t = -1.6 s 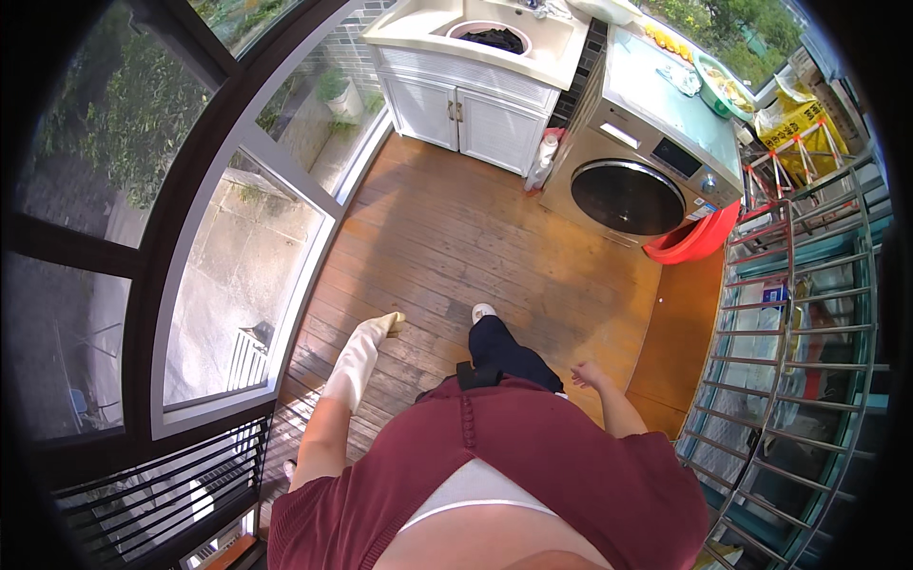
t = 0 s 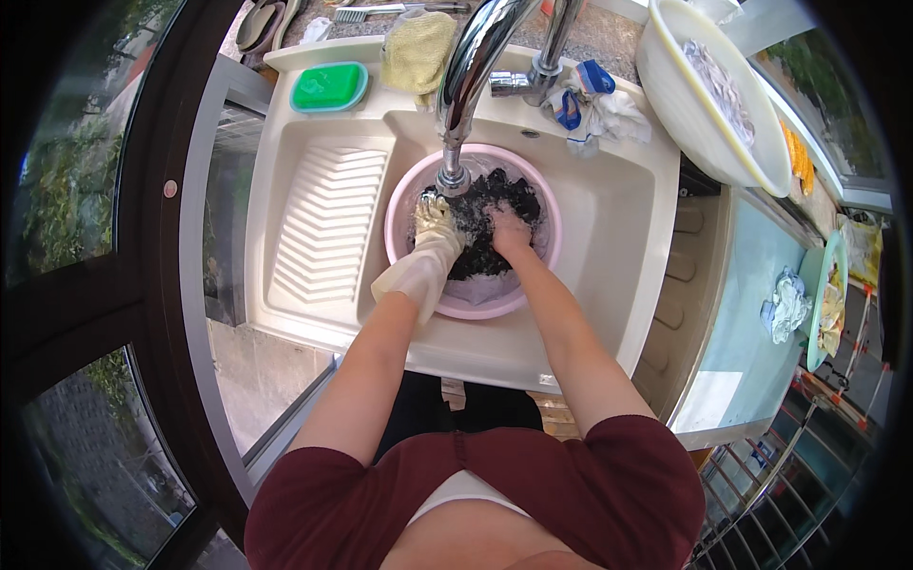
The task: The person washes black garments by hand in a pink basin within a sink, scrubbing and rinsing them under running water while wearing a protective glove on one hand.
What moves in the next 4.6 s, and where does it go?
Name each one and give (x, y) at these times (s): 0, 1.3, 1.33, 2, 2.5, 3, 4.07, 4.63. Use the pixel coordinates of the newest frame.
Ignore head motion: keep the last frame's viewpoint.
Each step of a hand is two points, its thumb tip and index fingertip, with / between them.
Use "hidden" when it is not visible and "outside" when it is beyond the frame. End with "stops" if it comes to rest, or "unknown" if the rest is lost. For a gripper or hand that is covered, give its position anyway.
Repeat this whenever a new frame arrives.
black garment: (482, 221) (477, 242) (473, 240) (473, 249) (464, 244) (473, 261) (488, 256) (497, 260)
left hand: (474, 236)/(446, 202) (432, 219)/(429, 216) (426, 212)/(425, 207) (433, 263)/(423, 276) (361, 195)/(369, 181) (398, 259)/(388, 265) (468, 298)/(455, 281) (487, 225)/(477, 208)
right hand: (505, 232)/(493, 209) (518, 242)/(518, 225) (525, 240)/(523, 225) (522, 283)/(520, 262) (593, 223)/(585, 189) (550, 310)/(548, 293) unknown

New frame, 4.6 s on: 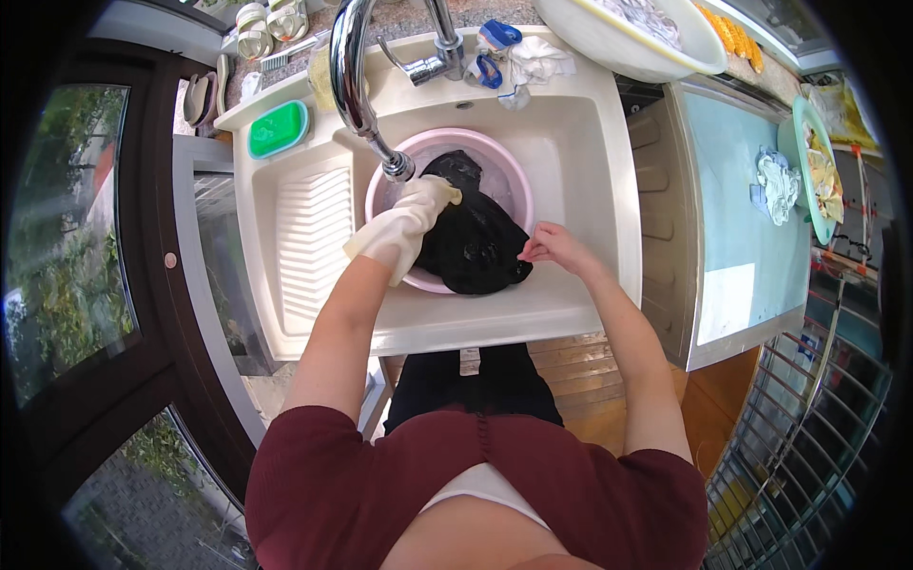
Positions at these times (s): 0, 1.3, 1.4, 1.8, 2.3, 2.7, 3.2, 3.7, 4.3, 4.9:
black garment: (471, 232) (437, 201) (421, 208) (340, 252) (333, 242) (333, 242) (333, 242) (333, 242) (333, 242) (336, 264)
left hand: (451, 204)/(437, 193) (332, 227)/(327, 245) (316, 240)/(306, 253) (286, 326)/(299, 324) (330, 300)/(291, 281) (324, 307)/(291, 294) (327, 316)/(293, 296) (327, 313)/(293, 294) (331, 299)/(310, 292) (363, 323)/(361, 328)
right hand: (529, 235)/(535, 243) (502, 119)/(489, 89) (477, 136)/(455, 109) (254, 219)/(242, 211) (467, 227)/(470, 224) outside outside outside outside (314, 250)/(303, 242)

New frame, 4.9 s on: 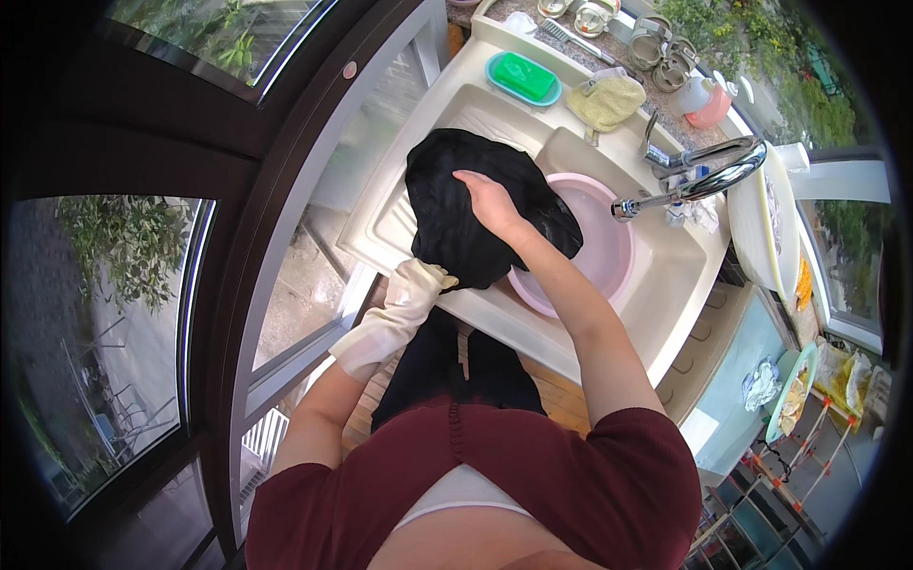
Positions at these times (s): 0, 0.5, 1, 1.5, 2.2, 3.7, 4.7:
black garment: (478, 217) (484, 201) (481, 215) (478, 205) (488, 224) (479, 215) (543, 240)
left hand: (457, 279)/(444, 281) (443, 263)/(428, 271) (446, 257)/(437, 229) (461, 278)/(451, 234) (454, 278)/(452, 248) (457, 274)/(458, 247) (510, 257)/(501, 207)
right hand: (468, 189)/(461, 175) (421, 222)/(429, 187) (592, 241)/(582, 250) (498, 143)/(508, 132) (438, 199)/(451, 203) (448, 159)/(465, 166) (573, 238)/(581, 228)

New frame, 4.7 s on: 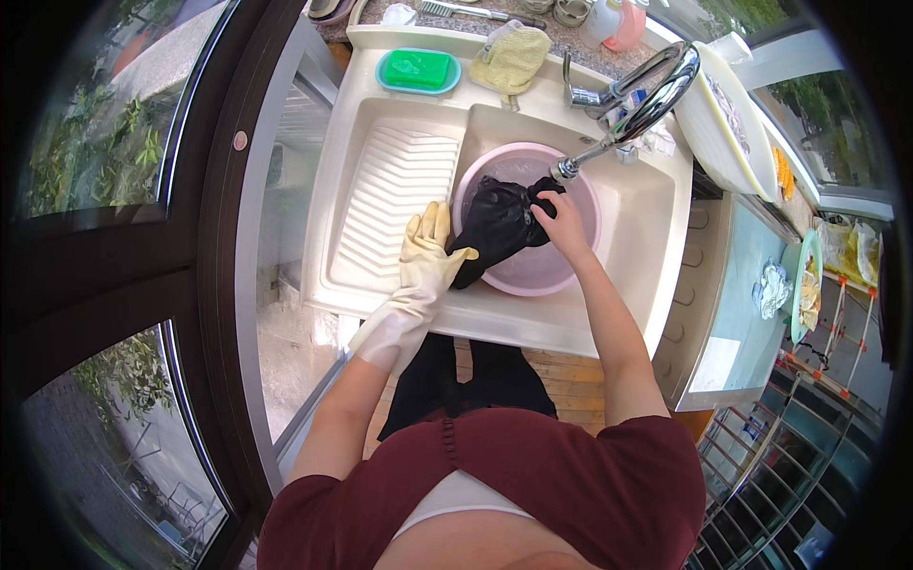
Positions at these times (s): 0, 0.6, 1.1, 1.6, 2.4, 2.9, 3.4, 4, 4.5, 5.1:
black garment: (499, 224) (516, 217) (520, 233) (509, 225) (506, 241) (533, 230) (529, 221) (519, 236) stops
left hand: (471, 253)/(444, 207) (505, 200)/(494, 198) (497, 192)/(509, 198) (506, 200)/(488, 194) (518, 219)/(508, 182) (511, 201)/(513, 202) (497, 203)/(472, 189) (499, 212)/(493, 208) (470, 221)/(465, 215) (496, 207)/(504, 206)
right hand: (530, 211)/(536, 197) (536, 212)/(548, 192) (540, 185)/(544, 185) (527, 217)/(544, 204) (517, 226)/(524, 214) (501, 208)/(508, 207) (568, 198)/(577, 183) (515, 204)/(525, 195) (536, 187)/(550, 177) (503, 222)/(506, 206)

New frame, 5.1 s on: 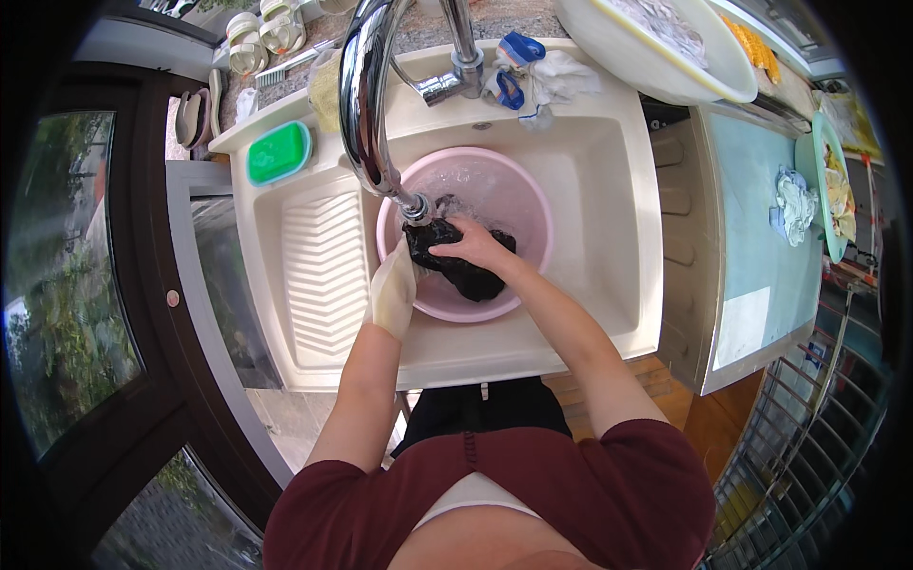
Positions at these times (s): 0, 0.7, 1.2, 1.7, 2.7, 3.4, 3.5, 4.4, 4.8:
black garment: (459, 259) (477, 231) (459, 261) (470, 238) (315, 272) (348, 270) (347, 268) (342, 296) (362, 276)
left hand: (417, 241)/(429, 233) (446, 229)/(416, 230) (432, 244)/(425, 236) (446, 230)/(422, 221) (288, 229)/(300, 227) (315, 239)/(322, 248) (310, 233)/(317, 243) (316, 261)/(330, 273) (320, 257)/(328, 257)
right hand: (434, 251)/(438, 227) (465, 241)/(458, 197) (429, 236)/(426, 231) (488, 221)/(498, 194) (335, 247)/(322, 223) (313, 235)/(335, 242) (310, 229)/(335, 238) (329, 283)/(337, 279) (377, 237)/(387, 235)

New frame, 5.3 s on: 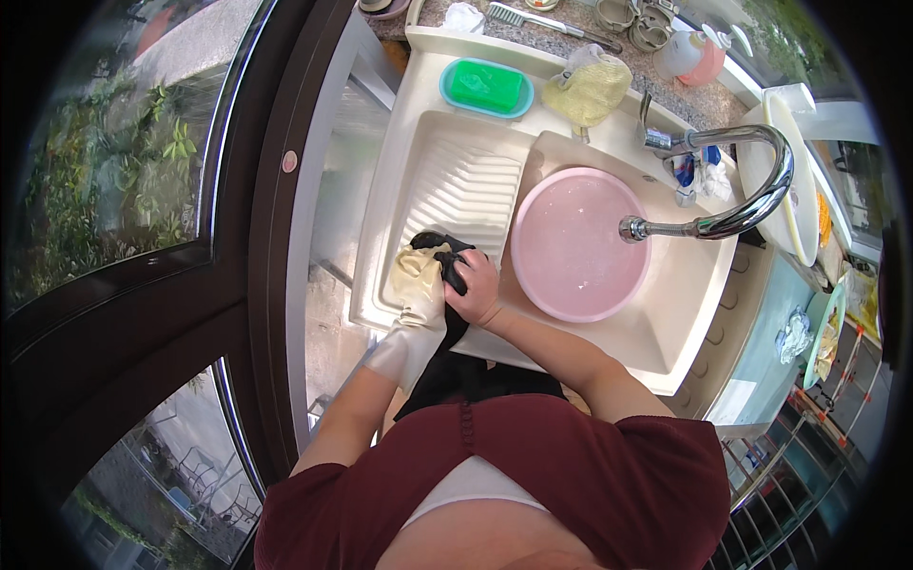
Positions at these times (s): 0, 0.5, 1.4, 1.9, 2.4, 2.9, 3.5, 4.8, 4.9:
black garment: (449, 278) (457, 271) (569, 236) (567, 251) (566, 257) (573, 259) (565, 261) (463, 203) (465, 206)
left hand: (433, 260)/(422, 246) (472, 222)/(476, 203) (552, 246)/(541, 212) (556, 230)/(534, 212) (549, 286)/(563, 271) (569, 228)/(569, 223) (513, 259)/(520, 252) (445, 194)/(446, 223) (445, 176)/(441, 199)
right hand: (444, 286)/(453, 270) (471, 216)/(480, 230) (564, 254)/(572, 217) (562, 256)/(578, 235) (554, 240)/(571, 219) (584, 232)/(583, 237) (582, 232)/(595, 223) (461, 205)/(465, 204) (457, 185)/(462, 187)

